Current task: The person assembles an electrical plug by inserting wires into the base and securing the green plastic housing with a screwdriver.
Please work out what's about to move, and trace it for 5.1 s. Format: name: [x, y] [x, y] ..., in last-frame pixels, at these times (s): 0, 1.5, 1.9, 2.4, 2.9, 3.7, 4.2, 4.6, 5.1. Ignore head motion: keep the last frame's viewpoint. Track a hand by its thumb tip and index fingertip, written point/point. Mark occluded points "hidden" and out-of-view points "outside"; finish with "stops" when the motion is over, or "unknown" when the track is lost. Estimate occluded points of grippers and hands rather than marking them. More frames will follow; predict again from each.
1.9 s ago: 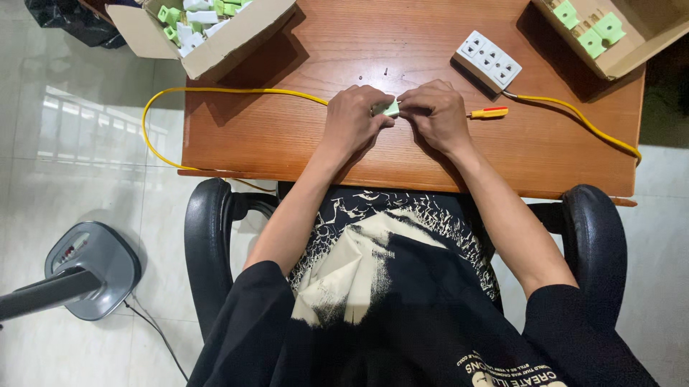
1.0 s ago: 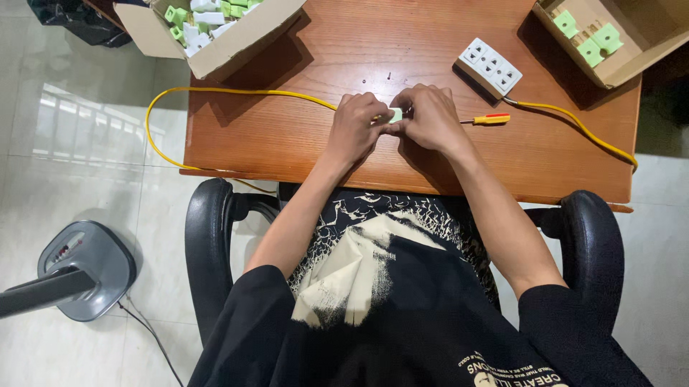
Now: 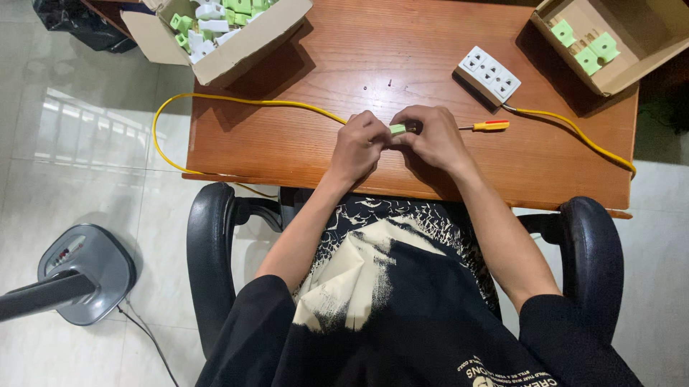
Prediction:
green electrical plug: [397, 129] [407, 128] [387, 121] [361, 108] [374, 109] [380, 101] [379, 102] [381, 104] [370, 99]
left hand: [390, 138]/[389, 143] [400, 136]/[402, 125] [384, 125]/[387, 120] [364, 112]/[365, 108] [375, 117]/[379, 113] [386, 113]/[380, 104] [392, 119]/[384, 104] [389, 121]/[381, 104] [377, 114]/[370, 100]
right hand: [390, 141]/[391, 122] [395, 131]/[405, 120] [383, 135]/[391, 111] [401, 84]/[395, 85] [402, 89]/[405, 93] [407, 99]/[399, 77] [385, 105]/[384, 103] [389, 105]/[395, 112] [388, 88]/[383, 79]

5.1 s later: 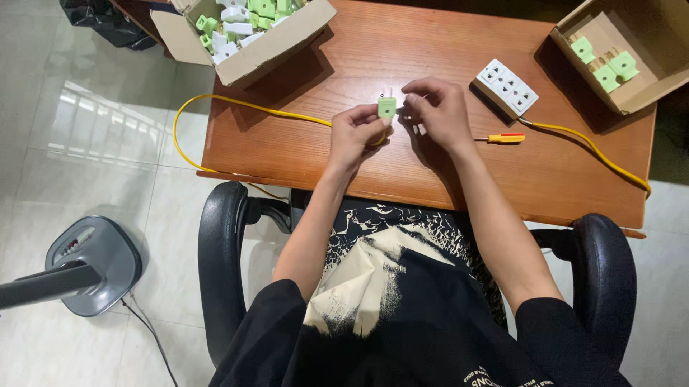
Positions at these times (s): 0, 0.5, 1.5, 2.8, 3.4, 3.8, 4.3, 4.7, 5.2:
green electrical plug: [386, 106] [376, 101] [397, 97] [407, 92] [404, 93] [401, 90] [399, 90] [376, 86] [385, 90]
left hand: [394, 122]/[387, 107] [379, 110]/[375, 99] [400, 105]/[395, 92] [411, 101]/[408, 89] [406, 102]/[402, 91] [404, 99]/[400, 88] [401, 97]/[397, 87] [379, 90]/[375, 80] [387, 96]/[385, 84]
right hand: [405, 96]/[401, 88] [386, 99]/[391, 95] [406, 89]/[401, 94] [409, 93]/[410, 90] [409, 91]/[406, 86] [403, 90]/[401, 90] [406, 89]/[409, 88] [432, 96]/[427, 88] [391, 115]/[391, 106]

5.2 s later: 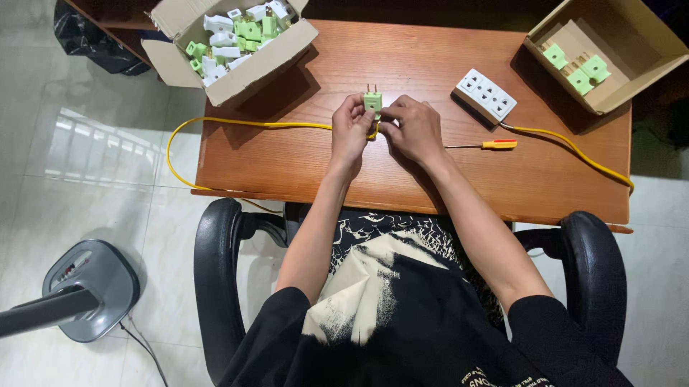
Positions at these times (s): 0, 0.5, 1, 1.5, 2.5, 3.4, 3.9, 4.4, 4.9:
green electrical plug: [372, 102] [377, 104] [382, 104] [387, 106] [391, 106] stops
yellow-handled screwdriver: [488, 145] [488, 145] [488, 145] [488, 145] [478, 146] [430, 130] [427, 130] [433, 130] [421, 121]
left hand: [375, 108]/[372, 97] [380, 114]/[378, 100] [383, 111]/[379, 98] [389, 115]/[385, 105] stops
right hand: [379, 126]/[379, 117] [389, 105]/[389, 101] [394, 101]/[389, 102] [393, 102]/[389, 100] [486, 154]/[486, 143] [435, 137]/[436, 126] [429, 133]/[432, 129] [429, 134]/[415, 117] [418, 126]/[409, 116]

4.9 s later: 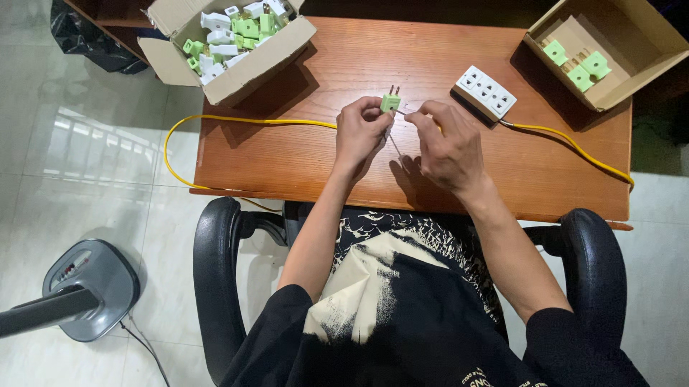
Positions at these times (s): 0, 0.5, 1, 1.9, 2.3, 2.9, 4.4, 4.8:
green electrical plug: [391, 102] [390, 100] [391, 103] [389, 97] [389, 98] [389, 107] [385, 103] [376, 99]
yellow-handled screwdriver: [420, 120] [422, 119] [418, 118] [423, 116] [428, 116] [435, 123] [414, 146] [428, 137]
left hand: [392, 116]/[388, 104] [394, 115]/[393, 102] [389, 113]/[390, 107] [390, 109]/[383, 102] [392, 111]/[383, 104] [392, 118]/[386, 110] [392, 117]/[384, 100] [384, 104]/[378, 92]
right hand: [416, 124]/[407, 114] [415, 123]/[419, 100] [409, 120]/[404, 114] [411, 120]/[434, 115] [422, 116]/[444, 112] [437, 117]/[437, 118] [395, 146]/[398, 134] [402, 126]/[404, 129]

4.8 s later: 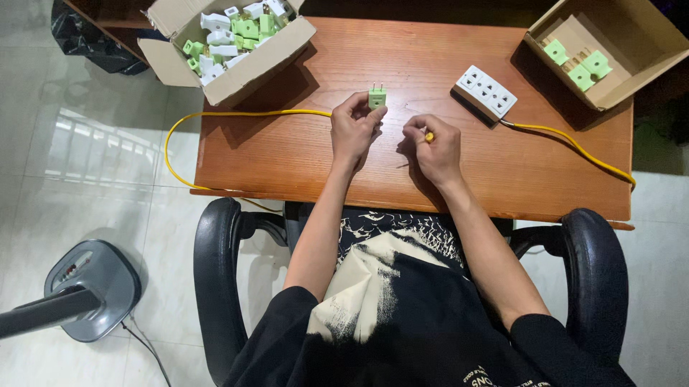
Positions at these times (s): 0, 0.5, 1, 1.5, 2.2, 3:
green electrical plug: [377, 99] [386, 97] [391, 103] [394, 107] [397, 110] [356, 101]
yellow-handled screwdriver: [428, 137] [436, 100] [430, 100] [420, 107] [442, 98] [411, 111]
left hand: [385, 104]/[378, 92] [389, 110]/[386, 95] [385, 117]/[388, 101] [391, 118]/[391, 103] [397, 115]/[396, 104] [350, 95]/[362, 100]
right hand: [403, 126]/[404, 128] [388, 106]/[399, 95] [387, 111]/[406, 88] [389, 113]/[394, 97] [391, 120]/[403, 105] [412, 129]/[403, 102]

